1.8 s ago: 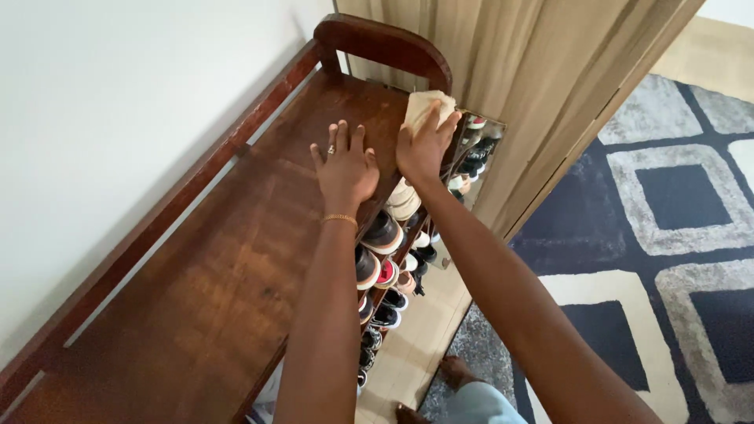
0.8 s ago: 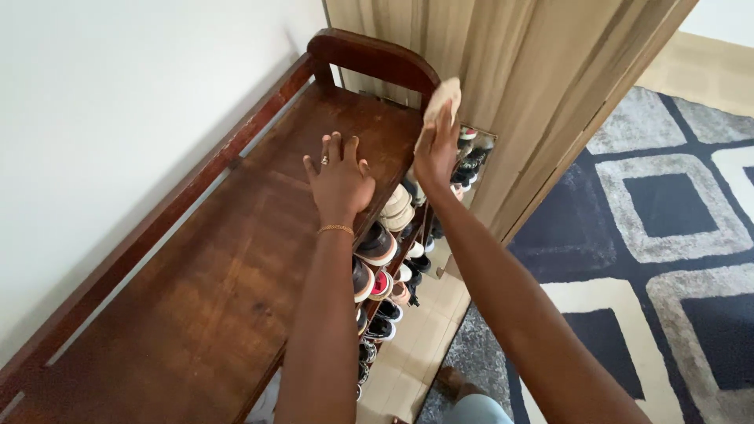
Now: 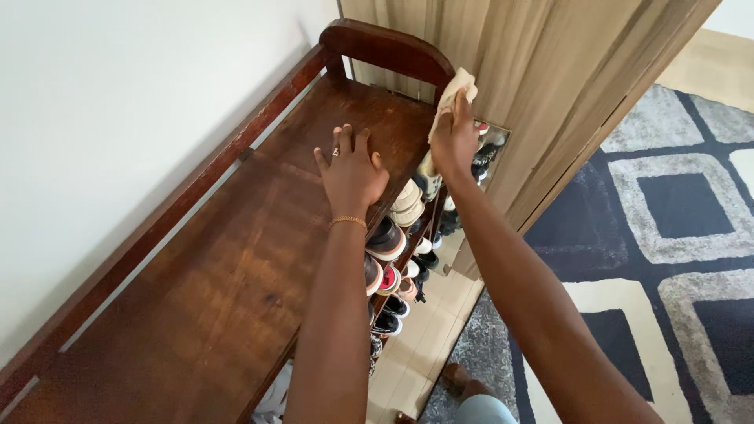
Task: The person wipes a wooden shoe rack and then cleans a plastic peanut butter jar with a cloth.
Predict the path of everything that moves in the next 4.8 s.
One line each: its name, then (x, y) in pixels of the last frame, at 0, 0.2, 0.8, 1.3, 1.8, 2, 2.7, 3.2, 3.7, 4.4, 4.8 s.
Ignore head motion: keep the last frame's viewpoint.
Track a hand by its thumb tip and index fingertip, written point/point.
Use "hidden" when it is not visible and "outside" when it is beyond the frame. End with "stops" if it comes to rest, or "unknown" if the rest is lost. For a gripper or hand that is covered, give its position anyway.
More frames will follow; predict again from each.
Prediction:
beige cloth: (455, 94) (454, 115) (391, 128) (367, 121) (285, 187) (244, 241) (189, 327) (173, 300) (170, 298) (179, 244) (179, 244)
left hand: (374, 155)/(365, 131) (374, 154)/(365, 129) (351, 152)/(334, 121) (338, 143)/(317, 127) (249, 251)/(209, 240) (203, 342)/(143, 344) (134, 402)/(99, 401) (151, 373)/(98, 380) (150, 366)/(91, 388) outside outside
right hand: (448, 112)/(464, 86) (448, 129)/(461, 111) (385, 156)/(370, 142) (340, 146)/(335, 125) (272, 224)/(254, 204) (237, 278)/(211, 263) (176, 272)/(141, 274) (169, 351)/(135, 335) (176, 344)/(139, 329) (147, 401)/(114, 391) outside

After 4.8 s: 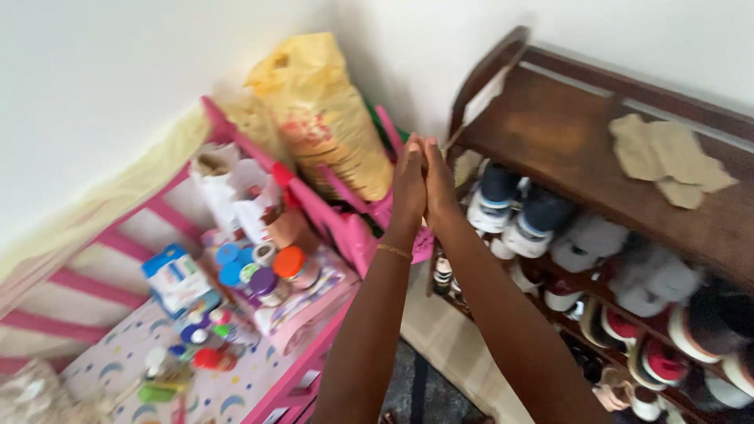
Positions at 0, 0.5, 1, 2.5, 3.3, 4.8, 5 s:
beige cloth: (669, 159) (669, 159) (669, 159) (669, 159) (669, 159) (611, 61) (589, 42)
peanut butter jar with orange lid: (296, 267) (296, 267) (296, 267) (315, 237) (342, 135) (570, 66) (570, 68)
left hand: (412, 147)/(417, 135) (296, 192)/(312, 190) (227, 227)/(230, 218) (270, 234)/(271, 232) (347, 143)/(316, 119) (591, 79)/(564, 24) (579, 55)/(561, 27)
right hand: (435, 142)/(412, 140) (307, 184)/(291, 184) (227, 214)/(227, 222) (306, 247)/(305, 211) (319, 151)/(355, 98) (635, 46)/(624, 58) (560, 53)/(574, 45)

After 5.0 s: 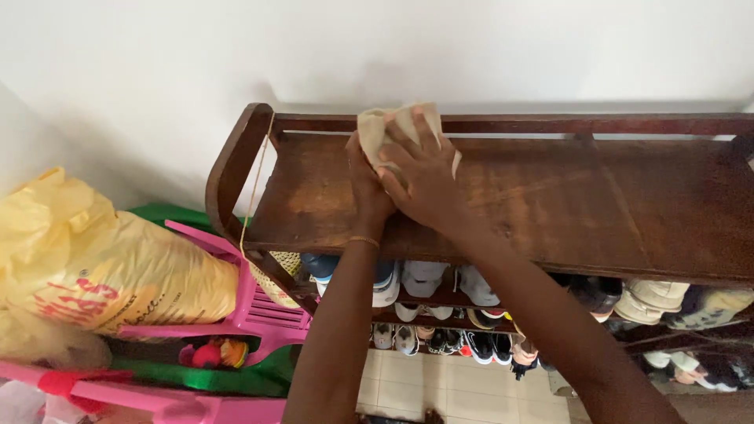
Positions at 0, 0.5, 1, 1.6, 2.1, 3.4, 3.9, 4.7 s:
beige cloth: (398, 133) (414, 145) (359, 99) (380, 115) (375, 118) (420, 120) (340, 117) (349, 120)
peanut butter jar with orange lid: (393, 149) (395, 144) (371, 139) (379, 134) (379, 141) (386, 132) (336, 123) (344, 127)
left hand: (397, 152)/(365, 125) (407, 175)/(381, 110) (397, 142)/(361, 105) (399, 151)/(352, 99) (401, 150)/(357, 101) (389, 159)/(362, 102) (342, 133)/(340, 113) (348, 128)/(350, 118)
right hand: (382, 167)/(388, 151) (375, 92)/(406, 84) (365, 106)/(360, 104) (376, 107)/(374, 92) (376, 129)/(371, 107) (411, 107)/(413, 99) (344, 135)/(345, 90) (353, 137)/(355, 90)

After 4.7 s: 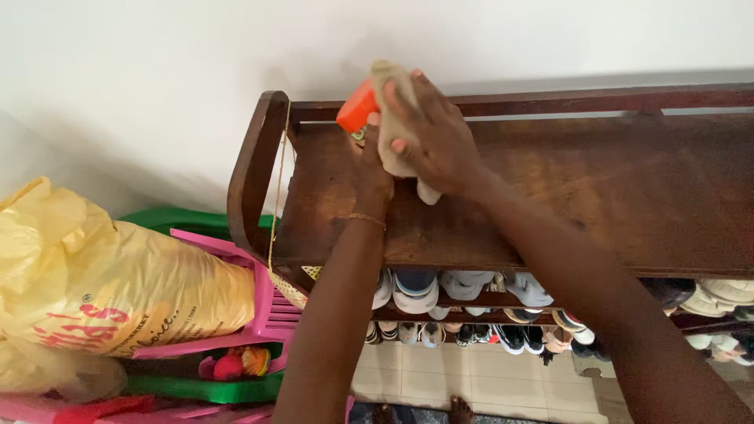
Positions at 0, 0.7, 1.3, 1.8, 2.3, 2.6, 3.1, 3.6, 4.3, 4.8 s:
beige cloth: (397, 125) (406, 121) (460, 143) (391, 126) (438, 133) (452, 146) (452, 132) (454, 115) (466, 153) (410, 115)
peanut butter jar with orange lid: (364, 120) (374, 118) (416, 141) (364, 116) (402, 131) (411, 133) (414, 124) (415, 108) (428, 123) (386, 115)
left hand: (379, 126)/(374, 110) (369, 130)/(379, 113) (383, 136)/(401, 107) (366, 125)/(368, 108) (380, 130)/(388, 106) (374, 130)/(402, 112) (388, 124)/(362, 108) (440, 143)/(381, 93) (436, 148)/(392, 93) (419, 127)/(373, 98)
right hand: (397, 142)/(395, 83) (409, 137)/(411, 77) (450, 98)/(427, 84) (393, 163)/(390, 97) (434, 101)/(423, 62) (454, 99)/(421, 77) (425, 134)/(434, 62) (437, 109)/(457, 47) (490, 82)/(436, 78) (419, 140)/(414, 74)

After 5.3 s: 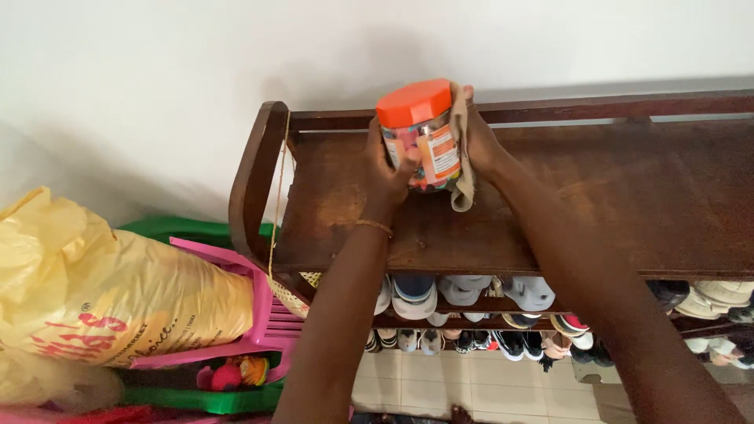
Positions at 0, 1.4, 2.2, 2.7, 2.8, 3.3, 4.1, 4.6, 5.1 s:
beige cloth: (461, 146) (415, 126) (446, 131) (434, 122) (438, 121) (465, 149) (428, 123) (436, 128) (398, 127)
peanut butter jar with orange lid: (422, 134) (383, 117) (411, 136) (403, 122) (406, 122) (422, 137) (401, 125) (400, 126) (373, 119)
left hand: (416, 152)/(396, 110) (390, 128)/(361, 105) (375, 131)/(396, 116) (390, 142)/(389, 108) (401, 139)/(391, 104) (401, 154)/(394, 111) (391, 134)/(384, 104) (391, 147)/(368, 104) (368, 127)/(371, 110)
right hand: (471, 92)/(430, 89) (411, 149)/(417, 85) (443, 126)/(432, 70) (406, 150)/(443, 65) (418, 137)/(445, 58) (472, 100)/(435, 89) (438, 117)/(441, 54) (446, 102)/(430, 70) (400, 142)/(398, 84)

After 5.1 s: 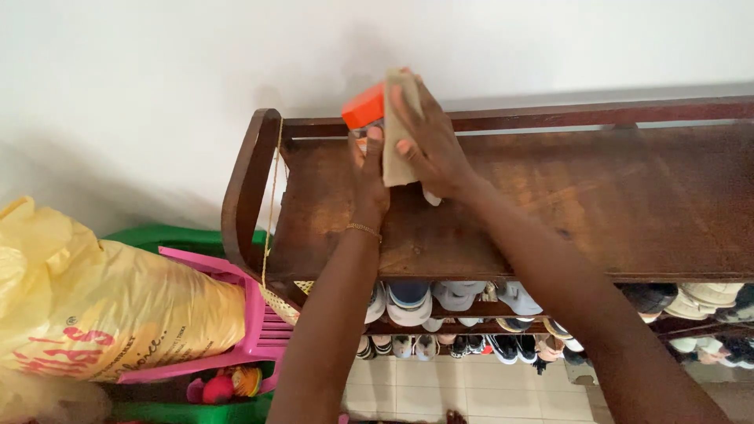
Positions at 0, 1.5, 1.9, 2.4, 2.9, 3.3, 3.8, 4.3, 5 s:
beige cloth: (399, 132) (451, 123) (428, 125) (407, 130) (446, 149) (443, 135) (424, 122) (395, 128) (445, 126)
peanut butter jar with orange lid: (373, 124) (412, 142) (398, 131) (383, 130) (400, 142) (409, 128) (392, 125) (374, 114) (404, 133)
left hand: (370, 132)/(371, 115) (378, 142)/(400, 120) (375, 138)/(385, 118) (365, 139)/(389, 131) (346, 137)/(386, 117) (371, 128)/(378, 129) (376, 135)/(385, 123) (361, 131)/(375, 127) (372, 140)/(385, 117)
right hand: (402, 146)/(399, 90) (455, 96)/(429, 75) (440, 109)/(440, 70) (411, 146)/(419, 82) (440, 112)/(413, 100) (432, 126)/(450, 71) (403, 143)/(429, 78) (390, 154)/(393, 107) (449, 115)/(413, 115)

